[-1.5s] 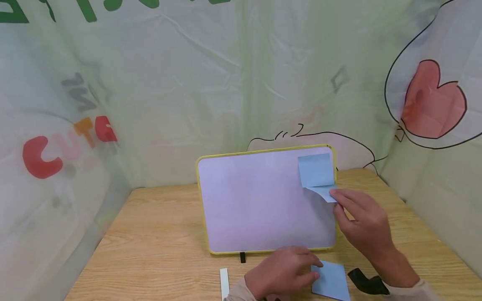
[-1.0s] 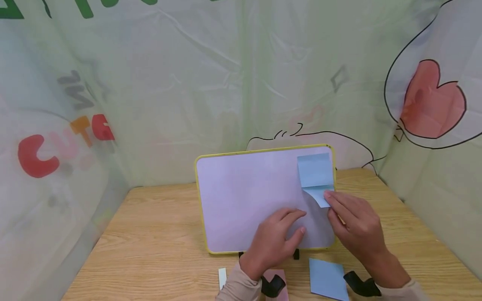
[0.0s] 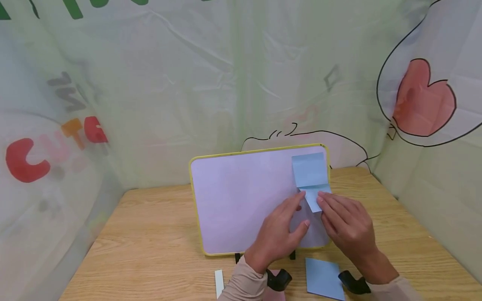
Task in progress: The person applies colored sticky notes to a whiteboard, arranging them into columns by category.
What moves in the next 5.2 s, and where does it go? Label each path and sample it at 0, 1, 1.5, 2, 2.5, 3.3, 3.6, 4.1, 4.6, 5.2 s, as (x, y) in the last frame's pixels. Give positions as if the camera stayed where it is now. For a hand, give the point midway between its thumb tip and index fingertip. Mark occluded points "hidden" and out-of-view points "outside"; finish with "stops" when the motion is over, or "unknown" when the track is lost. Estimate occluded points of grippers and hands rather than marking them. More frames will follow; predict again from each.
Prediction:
blue sticky note: (314, 197) (310, 198) (308, 199) (305, 197) (304, 195) (306, 196) stops
right hand: (330, 206) (325, 207) (322, 203) (319, 200) (318, 200) (318, 201) (324, 199) (318, 202) (326, 198) (329, 195)

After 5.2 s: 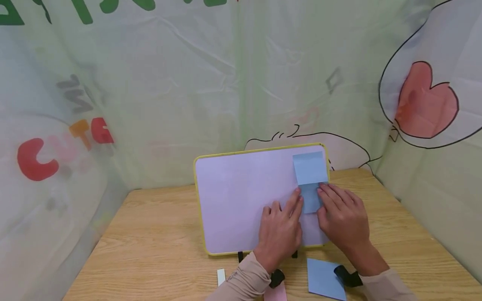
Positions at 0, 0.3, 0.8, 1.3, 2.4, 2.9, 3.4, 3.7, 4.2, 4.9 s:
blue sticky note: (311, 198) (306, 199) (311, 198) (307, 199) (315, 188) (310, 198) (313, 197) stops
left hand: (311, 208) (311, 209) (310, 209) (311, 209) (313, 215) (310, 214) (310, 214) (309, 217) (309, 239) (314, 262)
right hand: (330, 196) (319, 199) (331, 195) (318, 199) (313, 199) (329, 195) (338, 193) (339, 195) (341, 214) (326, 264)

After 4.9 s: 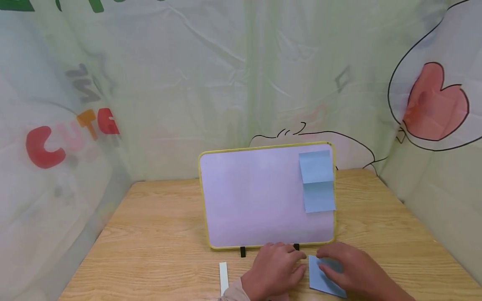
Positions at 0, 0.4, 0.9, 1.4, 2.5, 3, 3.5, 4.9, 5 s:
blue sticky note: (322, 276) (324, 272) (323, 268) (324, 264) (326, 260) (328, 256) (326, 256) (334, 252) (335, 252)
left hand: (317, 260) (317, 264) (318, 267) (321, 275) (323, 281) (325, 280) (332, 291) (334, 298) (335, 300)
right hand: (329, 262) (329, 277) (326, 272) (328, 260) (337, 254) (344, 247) (340, 248) (352, 242) (353, 242)

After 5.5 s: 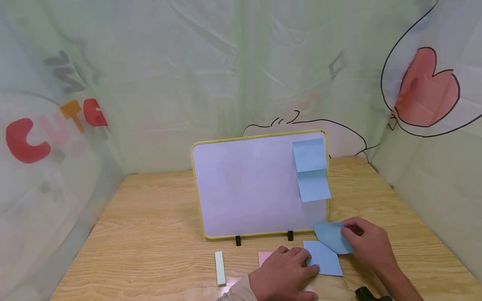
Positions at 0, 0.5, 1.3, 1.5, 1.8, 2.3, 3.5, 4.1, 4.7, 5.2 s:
blue sticky note: (334, 237) (337, 233) (343, 227) (343, 225) (340, 221) (331, 217) (322, 211) (318, 213) stops
left hand: (327, 284) (328, 283) (327, 282) (328, 281) (327, 281) (328, 274) (320, 216) (324, 215) (320, 214) (318, 215)
right hand: (352, 226) (357, 222) (366, 218) (367, 216) (363, 215) (349, 217) (337, 217) (334, 222) (334, 220) (331, 220)

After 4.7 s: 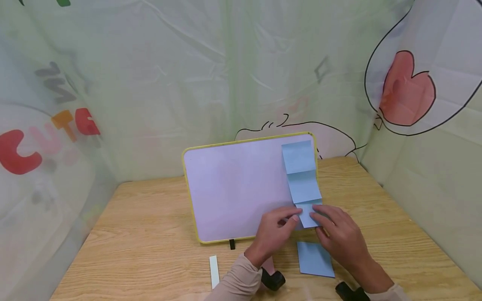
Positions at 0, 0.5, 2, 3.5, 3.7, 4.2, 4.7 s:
left hand: (311, 213) (310, 214) (309, 216) (306, 222) stops
right hand: (324, 218) (321, 219) (316, 222) (318, 218) (325, 216) (311, 218) (320, 216)

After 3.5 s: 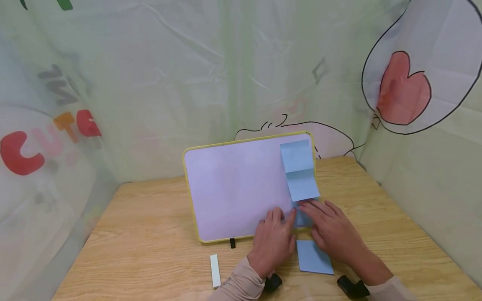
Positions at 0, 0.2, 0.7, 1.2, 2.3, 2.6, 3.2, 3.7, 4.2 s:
right hand: (317, 216) (324, 214) (310, 216) (319, 214) (321, 213) (329, 210) (307, 214) (320, 212) (327, 208)

